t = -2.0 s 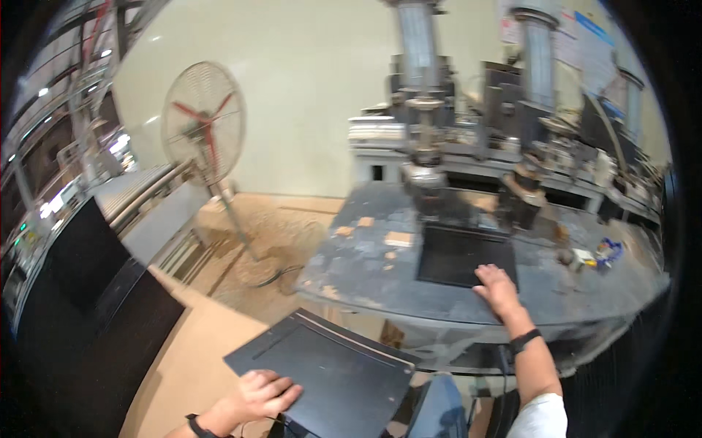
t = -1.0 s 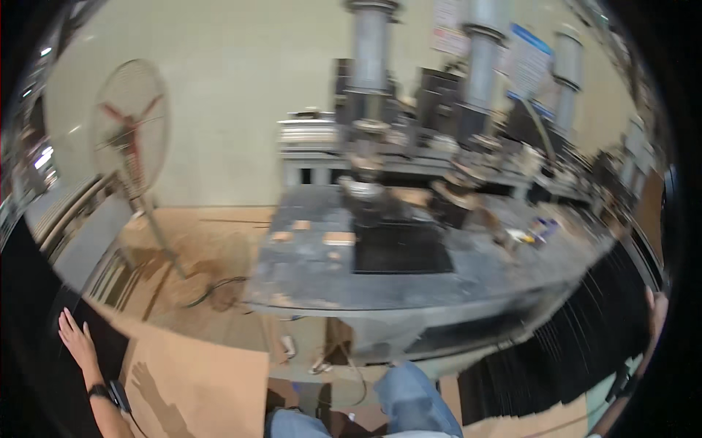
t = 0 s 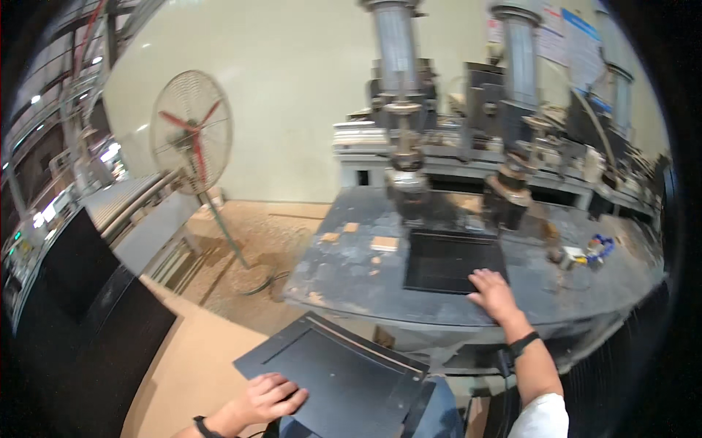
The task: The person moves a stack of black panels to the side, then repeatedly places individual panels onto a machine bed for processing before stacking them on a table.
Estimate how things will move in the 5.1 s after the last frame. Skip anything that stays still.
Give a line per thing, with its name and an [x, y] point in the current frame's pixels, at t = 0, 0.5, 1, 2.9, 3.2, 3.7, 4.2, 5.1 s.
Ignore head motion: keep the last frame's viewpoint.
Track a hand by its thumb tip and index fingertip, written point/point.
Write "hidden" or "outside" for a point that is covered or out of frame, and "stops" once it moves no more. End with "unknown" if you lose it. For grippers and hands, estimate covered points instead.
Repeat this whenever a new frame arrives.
black panel: [335, 376] [112, 291] [113, 283] hidden hidden hidden hidden hidden
black panel: [454, 263] [447, 254] [448, 257] [115, 278] hidden hidden hidden hidden
black panel: hidden hidden [454, 260] [454, 260] [454, 260] [428, 305] [193, 339] [110, 279]
black panel: hidden hidden hidden hidden hidden [492, 287] [451, 254] [448, 256]
left hand: [291, 396]/[306, 393] [111, 302]/[112, 294] [112, 306]/[98, 294] [114, 295]/[103, 285] [282, 295]/[285, 277] [433, 344]/[439, 319] [184, 363]/[187, 352] [158, 289]/[145, 272]
right hand: [470, 299]/[474, 278] [483, 282]/[480, 254] unknown

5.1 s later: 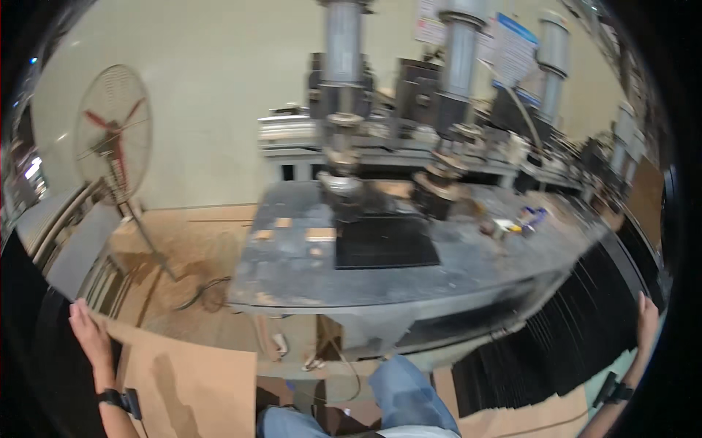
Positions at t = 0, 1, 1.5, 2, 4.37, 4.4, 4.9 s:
black panel: [384, 242] [315, 371] [52, 332] [45, 313] hidden hidden hidden
black panel: hidden [399, 252] [384, 239] [46, 308] stops
black panel: hidden hidden hidden [398, 243] [398, 243] [398, 243] [388, 309]
black panel: hidden hidden hidden hidden [611, 274] [605, 275] [426, 262]
left hand: [97, 321]/[81, 303] [286, 398]/[297, 387] [61, 348]/[58, 336] [55, 331]/[38, 319] [239, 287]/[245, 270] [281, 291]/[287, 271] [365, 337]/[370, 318]

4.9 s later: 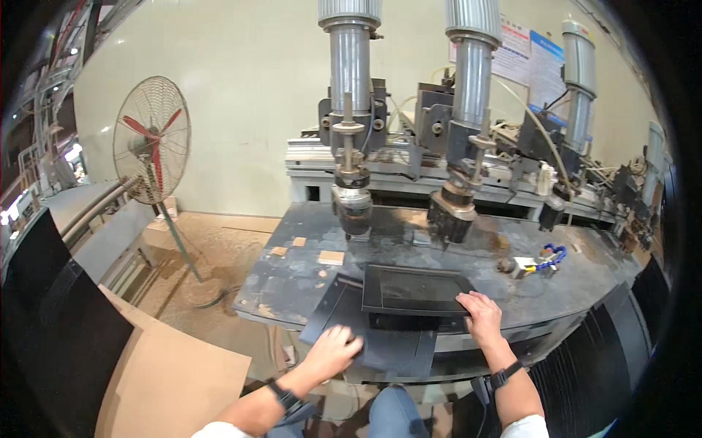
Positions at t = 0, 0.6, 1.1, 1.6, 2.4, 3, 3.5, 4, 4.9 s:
black panel: [367, 334] [97, 316] [60, 289] [58, 289] [53, 288] hidden hidden hidden hidden
black panel: [419, 291] [393, 265] [393, 271] [393, 271] [264, 383] [51, 294] [52, 284] [52, 284] hidden
black panel: [630, 328] hidden hidden [602, 320] [393, 269] [386, 271] [386, 271] [370, 283] [53, 287]
black panel: hidden hidden hidden hidden hidden hidden [621, 321] [442, 294] [387, 269]
left hand: [350, 358]/[357, 341] [93, 342]/[92, 325] [61, 304]/[54, 297] [288, 308]/[294, 294] [229, 411]/[241, 406] [58, 308]/[54, 298] [115, 287]/[105, 267] [387, 324]/[379, 299] [53, 303]/[51, 295]
right hand: [467, 317]/[460, 299] [436, 297]/[436, 277] [550, 297]/[562, 258] [607, 361]/[608, 347] [406, 301]/[406, 282] [461, 294]/[459, 259] [620, 373]/[631, 351] [484, 313]/[473, 300] [433, 301]/[427, 271]

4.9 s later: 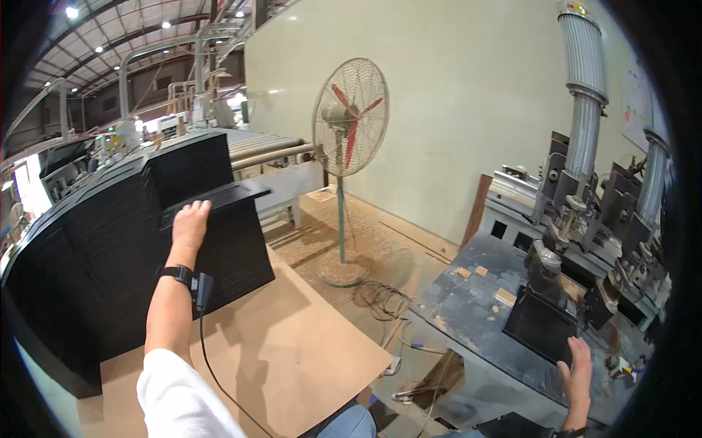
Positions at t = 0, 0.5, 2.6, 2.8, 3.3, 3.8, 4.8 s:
black panel: [542, 326] [542, 326] [225, 190] [245, 198] [245, 198] [245, 198] hidden
black panel: hidden hidden [544, 328] [544, 328] [540, 323] [428, 394] [212, 188]
black panel: hidden hidden hidden hidden [576, 387] [543, 330] [540, 328]
left hand: [204, 217]/[205, 210] [231, 226]/[227, 206] [201, 213]/[189, 197] [214, 220]/[208, 197] [524, 365]/[529, 340] [367, 396]/[378, 399] [219, 210]/[207, 189]

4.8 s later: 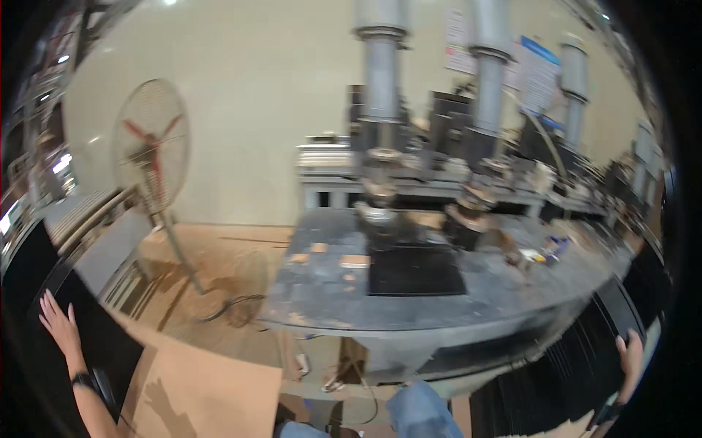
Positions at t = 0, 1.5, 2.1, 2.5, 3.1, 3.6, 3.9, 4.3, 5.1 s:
black panel: [415, 270] [44, 292] [54, 287] [54, 287] [54, 287] hidden hidden hidden hidden
black panel: hidden [409, 269] [415, 270] [412, 271] [275, 387] [48, 292] [55, 272] stops
black panel: hidden hidden [617, 315] [526, 305] [414, 270] [419, 270] [419, 270] [419, 270] [253, 384]
black panel: hidden hidden hidden [620, 325] hidden hidden hidden [582, 316] [415, 268]
left hand: [69, 304]/[51, 288] [54, 301]/[55, 293] [149, 309]/[139, 285] [420, 308]/[408, 281] [234, 421]/[244, 412] [55, 309]/[49, 298] [67, 297]/[47, 284] [371, 324]/[375, 298] [208, 409]/[213, 404]

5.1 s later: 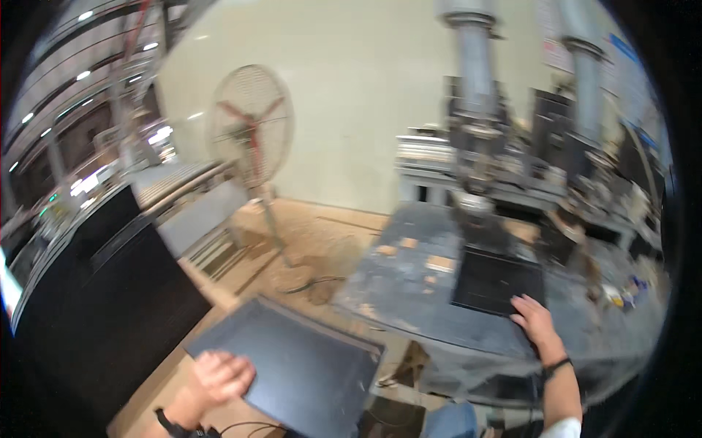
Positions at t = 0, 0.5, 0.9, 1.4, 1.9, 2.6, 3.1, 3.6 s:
black panel: [291, 365] [107, 240] [122, 232] [122, 232] [122, 232] hidden hidden hidden
black panel: [498, 284] [494, 286] [494, 286] [494, 286] [387, 391] [111, 239] [122, 224] [122, 224]
black panel: hidden hidden hidden [578, 358] [503, 288] [499, 285] [499, 285] [485, 294]
left hand: [245, 374]/[251, 371] [124, 243]/[123, 237] [138, 245]/[120, 230] [488, 325]/[481, 296] [325, 398]/[336, 398] [121, 253]/[115, 242] [202, 252]/[192, 229] [485, 350]/[484, 316]
right hand: [513, 321]/[516, 302] [540, 325]/[542, 294] unknown

